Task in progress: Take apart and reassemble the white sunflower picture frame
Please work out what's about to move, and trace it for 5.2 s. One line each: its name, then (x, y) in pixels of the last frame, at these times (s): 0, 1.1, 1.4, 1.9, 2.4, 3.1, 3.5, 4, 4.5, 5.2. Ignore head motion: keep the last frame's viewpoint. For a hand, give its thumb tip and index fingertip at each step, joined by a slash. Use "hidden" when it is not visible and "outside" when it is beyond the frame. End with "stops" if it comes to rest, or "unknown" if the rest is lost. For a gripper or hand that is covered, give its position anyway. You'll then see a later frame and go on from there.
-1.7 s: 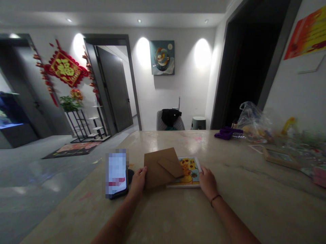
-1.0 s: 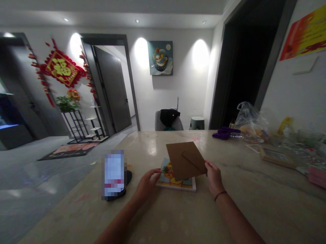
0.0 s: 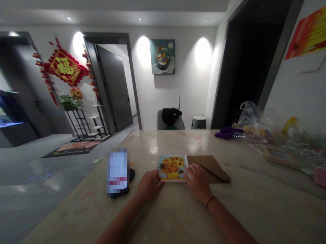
sunflower print: (172, 168) (172, 169) (172, 169) (169, 166) (169, 165) (170, 164) (172, 162) (172, 156) (170, 166) (167, 160)
left hand: (162, 183)/(161, 182) (164, 186)/(161, 174) (163, 184)/(160, 168) (160, 177)/(155, 170) (164, 179)/(157, 171) (162, 177)/(158, 172) (161, 176)/(157, 171) (159, 170)/(158, 176) (176, 182)/(175, 183) (160, 169)/(160, 177)
right hand: (187, 172)/(186, 167) (185, 176)/(185, 168) (183, 181)/(186, 168) (181, 178)/(182, 172) (179, 177)/(182, 170) (186, 167)/(184, 163) (189, 170)/(186, 164) (191, 167)/(191, 163) (190, 168)/(185, 165) (184, 166)/(184, 165)

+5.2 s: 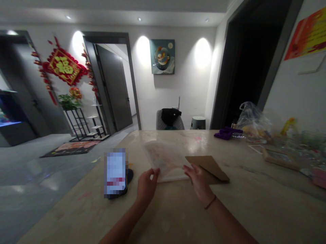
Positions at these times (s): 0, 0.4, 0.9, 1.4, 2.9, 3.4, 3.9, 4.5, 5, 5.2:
brown backing board with stand: (206, 169) (206, 169) (206, 169) (206, 169) (182, 169) (181, 170) (185, 169) (175, 169) stops
white picture frame: (169, 171) (169, 171) (168, 168) (169, 167) (172, 169) (179, 173) (178, 173) (175, 172) stops
sunflower print: (166, 161) (170, 165) (169, 167) (170, 166) (162, 167) (163, 168) (166, 170) hidden hidden hidden
left hand: (158, 170)/(159, 178) (155, 172)/(152, 169) (159, 178)/(158, 172) (163, 182)/(166, 178) (157, 178)/(157, 170) (159, 181)/(163, 176) (164, 182)/(164, 177) (166, 183)/(163, 173) (166, 183)/(162, 170) (166, 184)/(161, 170)
right hand: (183, 167)/(183, 166) (188, 168)/(190, 162) (176, 182)/(176, 173) (180, 178)/(178, 175) (194, 169)/(197, 163) (194, 168)/(196, 163) (198, 166)/(201, 161) (185, 177)/(190, 165) stops

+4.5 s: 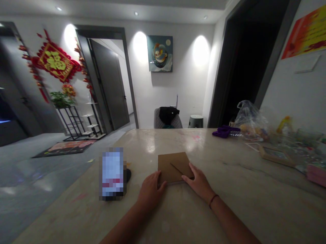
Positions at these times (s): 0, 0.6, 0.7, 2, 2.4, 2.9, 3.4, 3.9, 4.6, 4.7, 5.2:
brown backing board with stand: (174, 167) (174, 167) (174, 167) (173, 166) (170, 167) (169, 168) (170, 169) (172, 171) (172, 172) (172, 172) (173, 178)
white picture frame: (174, 171) (174, 169) (173, 170) (173, 168) (169, 169) (168, 170) (169, 170) (172, 172) (172, 174) (172, 173) (173, 180)
left hand: (164, 182)/(161, 172) (165, 182)/(160, 169) (165, 183)/(160, 169) (175, 190)/(181, 178) (170, 189)/(175, 182) (162, 177)/(154, 167) (161, 177)/(155, 167) (164, 182)/(157, 171) (162, 183)/(157, 173) (161, 181)/(157, 174) (160, 179)/(159, 173)
right hand: (184, 175)/(189, 163) (183, 175)/(187, 164) (182, 176)/(187, 165) (182, 174)/(186, 165) (183, 174)/(184, 169) (180, 178)/(180, 170) (178, 179)/(181, 167) (180, 177)/(184, 167) (179, 180)/(184, 168) (179, 180)/(184, 168) (181, 177)/(183, 168)

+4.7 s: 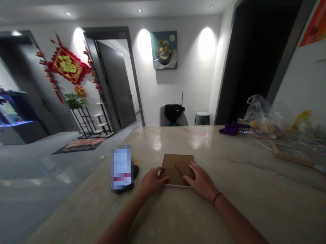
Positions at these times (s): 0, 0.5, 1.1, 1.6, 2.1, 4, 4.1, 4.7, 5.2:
white picture frame: (178, 170) (178, 176) (179, 176) (178, 175) (181, 166) (171, 160) (174, 160) (180, 158) (180, 166)
sunflower print: hidden hidden hidden hidden hidden (171, 159) (174, 159) (180, 158) (180, 165)
left hand: (167, 177)/(163, 170) (167, 175)/(165, 170) (162, 182)/(162, 181) (167, 188)/(165, 178) (169, 182)/(165, 169) unknown
right hand: (185, 176)/(190, 165) (187, 174)/(188, 165) (190, 178)/(191, 171) (188, 183)/(190, 169) (195, 167)/(197, 171) (191, 169)/(188, 167) (191, 167)/(188, 165) (196, 165)/(195, 163) (189, 177)/(193, 164)

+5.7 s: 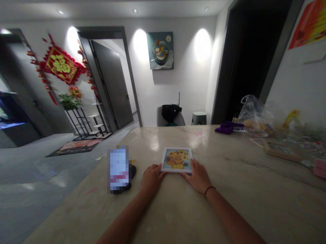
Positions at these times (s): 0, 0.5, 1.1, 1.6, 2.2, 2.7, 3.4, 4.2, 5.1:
brown backing board with stand: hidden hidden hidden hidden hidden hidden (166, 171) (183, 166) (182, 170)
white picture frame: (177, 161) (177, 159) (175, 158) (175, 157) (176, 157) (176, 156) (173, 154) (182, 168) (182, 172)
sunflower print: (177, 160) (177, 159) (175, 157) (175, 157) (176, 157) (176, 156) (173, 152) hidden hidden
left hand: (165, 172)/(162, 166) (164, 173)/(162, 168) (163, 171)/(161, 168) (152, 158)/(156, 176) (162, 168)/(161, 168) (161, 171)/(160, 163) (161, 168)/(164, 163) (161, 164)/(166, 166) (169, 170)/(173, 177)
right hand: (183, 173)/(190, 160) (183, 171)/(189, 162) (185, 170)/(188, 162) (203, 152)/(202, 169) (190, 164)/(192, 166) (188, 166)/(189, 162) (191, 160)/(188, 162) (194, 161)/(193, 159) (186, 171)/(189, 161)

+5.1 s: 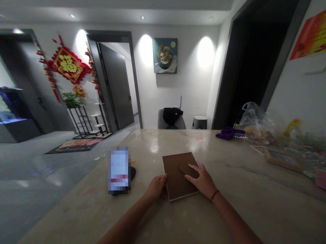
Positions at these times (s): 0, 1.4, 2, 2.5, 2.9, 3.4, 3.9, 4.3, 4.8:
brown backing board with stand: (182, 174) (183, 170) (182, 169) (181, 168) (177, 167) (165, 165) (169, 165) (195, 156) (209, 164)
white picture frame: (182, 176) (184, 172) (183, 170) (183, 169) (187, 169) (191, 170) (180, 179) (180, 179) (173, 175)
sunflower print: hidden hidden hidden hidden (199, 168) (192, 169) (179, 179) (179, 179) (173, 175)
left hand: (169, 173)/(173, 181) (171, 185)/(165, 165) (165, 175)/(165, 167) (164, 170)/(162, 175) (160, 167)/(157, 172) (150, 165)/(150, 169) (154, 165)/(153, 168) (158, 168)/(159, 173) (154, 174)/(155, 174)
right hand: (187, 175)/(189, 165) (189, 170)/(194, 163) (196, 166)/(195, 162) (197, 165)/(195, 159) (201, 164)/(199, 159) (203, 167)/(201, 164) (186, 169)/(187, 161) (212, 159)/(211, 155) (228, 163)/(226, 159)

